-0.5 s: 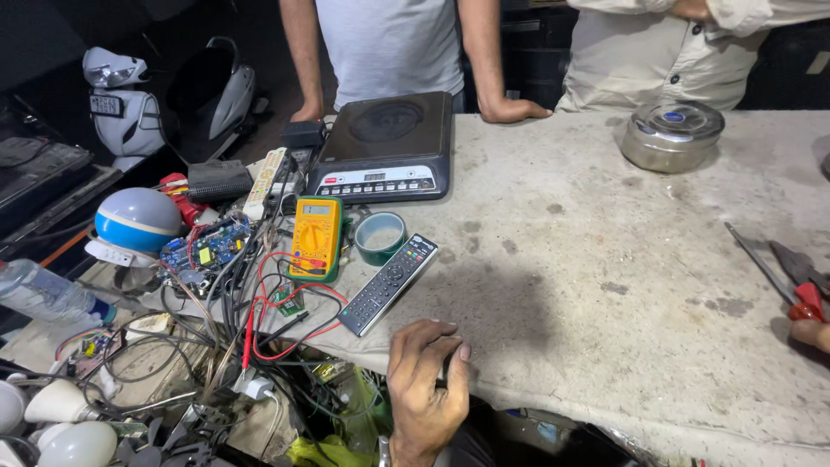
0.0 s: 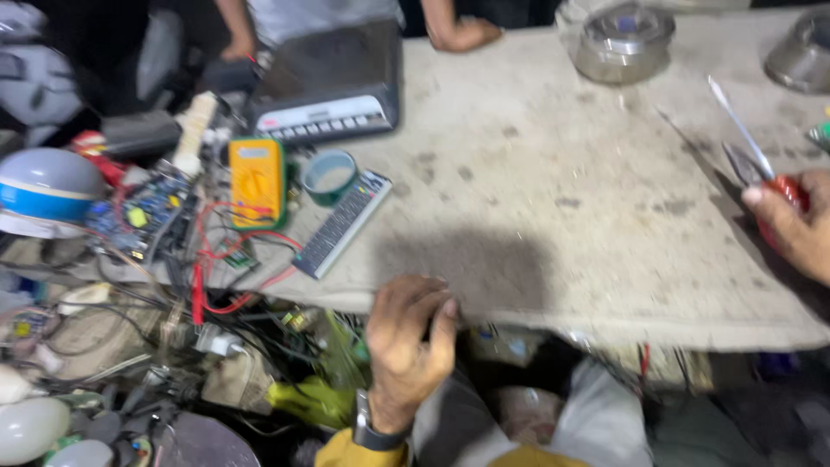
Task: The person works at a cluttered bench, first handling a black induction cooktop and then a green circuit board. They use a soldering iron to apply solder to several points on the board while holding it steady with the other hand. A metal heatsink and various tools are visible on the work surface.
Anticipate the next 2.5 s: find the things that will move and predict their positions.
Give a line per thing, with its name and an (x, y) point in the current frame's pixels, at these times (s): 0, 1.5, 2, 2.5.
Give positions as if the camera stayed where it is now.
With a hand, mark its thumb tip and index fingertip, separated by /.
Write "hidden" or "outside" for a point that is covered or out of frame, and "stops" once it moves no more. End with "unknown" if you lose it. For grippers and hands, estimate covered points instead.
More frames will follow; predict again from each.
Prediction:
right hand: (743, 188)/(760, 206) (649, 324)/(663, 308) (684, 374)/(702, 361) (693, 409)/(718, 396)

